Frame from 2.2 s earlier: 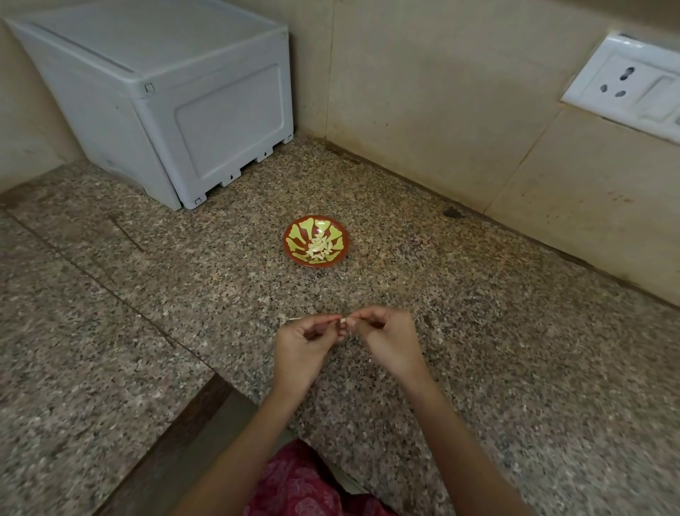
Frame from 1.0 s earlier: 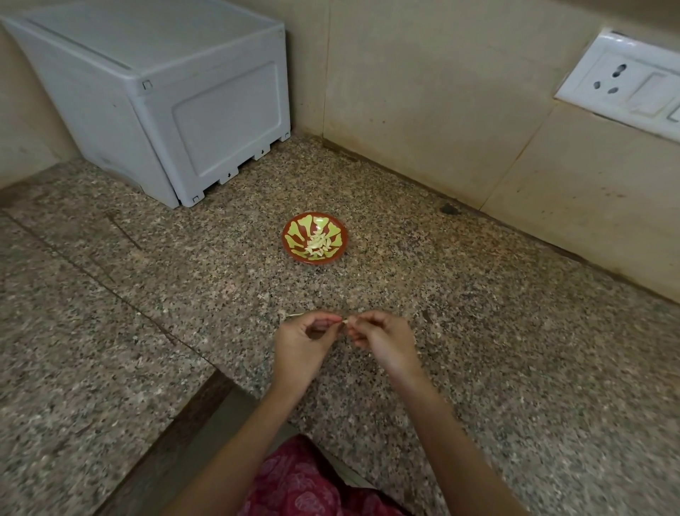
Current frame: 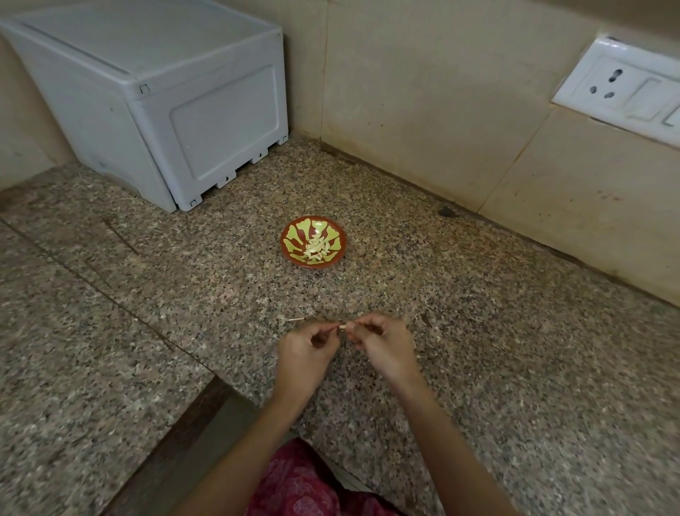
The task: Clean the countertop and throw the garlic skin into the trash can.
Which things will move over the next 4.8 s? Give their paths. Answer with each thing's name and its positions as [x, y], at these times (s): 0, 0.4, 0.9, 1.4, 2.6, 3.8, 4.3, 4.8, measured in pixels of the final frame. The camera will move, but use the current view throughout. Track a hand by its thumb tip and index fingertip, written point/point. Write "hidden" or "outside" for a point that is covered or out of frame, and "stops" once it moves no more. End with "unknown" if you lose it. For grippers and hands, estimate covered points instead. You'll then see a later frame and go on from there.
small garlic clove: [343, 327] [351, 321] [346, 331] [356, 286] stops
garlic skins with thin stem: [294, 319] [294, 319] [294, 319] [294, 319] [294, 319] [273, 382] [260, 406] [261, 436]
left hand: [334, 334]/[340, 323] [333, 337]/[339, 325] [346, 338]/[348, 319] [308, 349]/[318, 335] [305, 357]/[314, 346] [257, 370]/[270, 348] [245, 390]/[252, 372] [241, 425]/[252, 398]
right hand: [348, 325]/[345, 327] [358, 321]/[354, 319] [352, 335]/[350, 331] [364, 293]/[358, 284] [375, 366]/[348, 360] [299, 325]/[293, 319] [306, 336]/[287, 326] [306, 352]/[291, 347]

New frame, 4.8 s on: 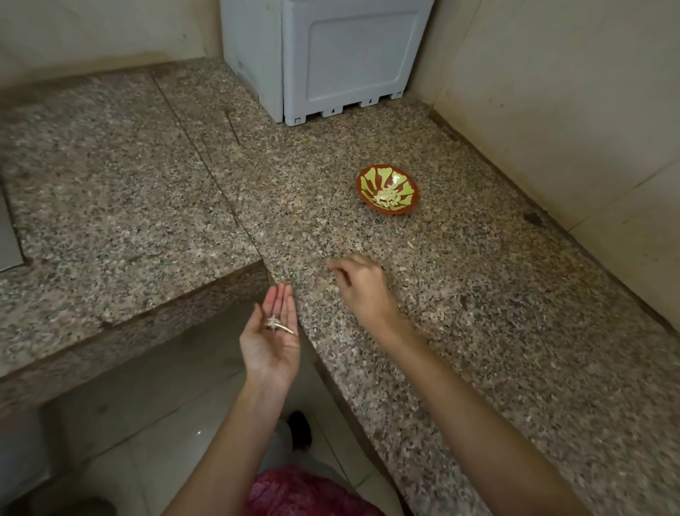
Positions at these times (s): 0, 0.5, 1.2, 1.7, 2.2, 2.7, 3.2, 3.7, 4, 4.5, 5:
garlic skins with thin stem: [277, 325] [277, 330] [293, 347] [292, 348] [292, 349] [292, 350] [285, 351] [292, 348] stops
left hand: [267, 301]/[283, 286] [265, 307]/[278, 294] [274, 340]/[283, 317] stops
right hand: [341, 274]/[330, 264] [332, 298]/[326, 282] [346, 329]/[350, 296] [384, 293]/[382, 270] [374, 283]/[381, 256] [370, 253]/[382, 229] [298, 341]/[290, 308] [415, 241]/[413, 220] [418, 249]/[414, 228] [372, 305]/[382, 279] [339, 227]/[345, 207]

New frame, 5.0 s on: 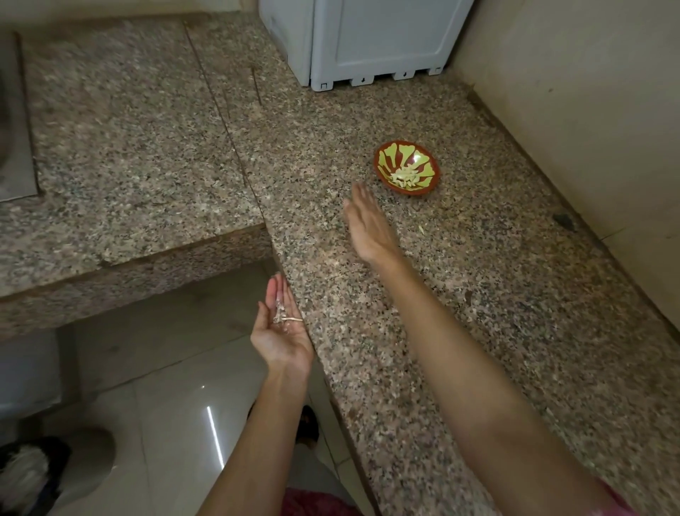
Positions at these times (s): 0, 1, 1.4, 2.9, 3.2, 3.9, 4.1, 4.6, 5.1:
garlic skins with thin stem: [285, 318] [285, 323] hidden outside outside hidden hidden hidden hidden
right hand: [347, 199]/[357, 181] [416, 317]/[442, 296] [279, 316]/[279, 294] outside outside outside outside outside outside

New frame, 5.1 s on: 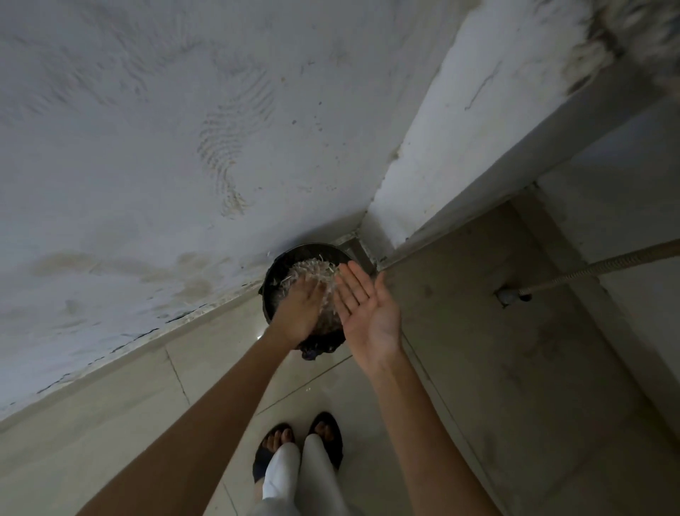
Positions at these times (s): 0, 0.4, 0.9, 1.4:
left hand: [321, 282]/[315, 274] [391, 284]/[427, 281] unknown
right hand: [382, 273]/[349, 266] [515, 340]/[484, 303] unknown

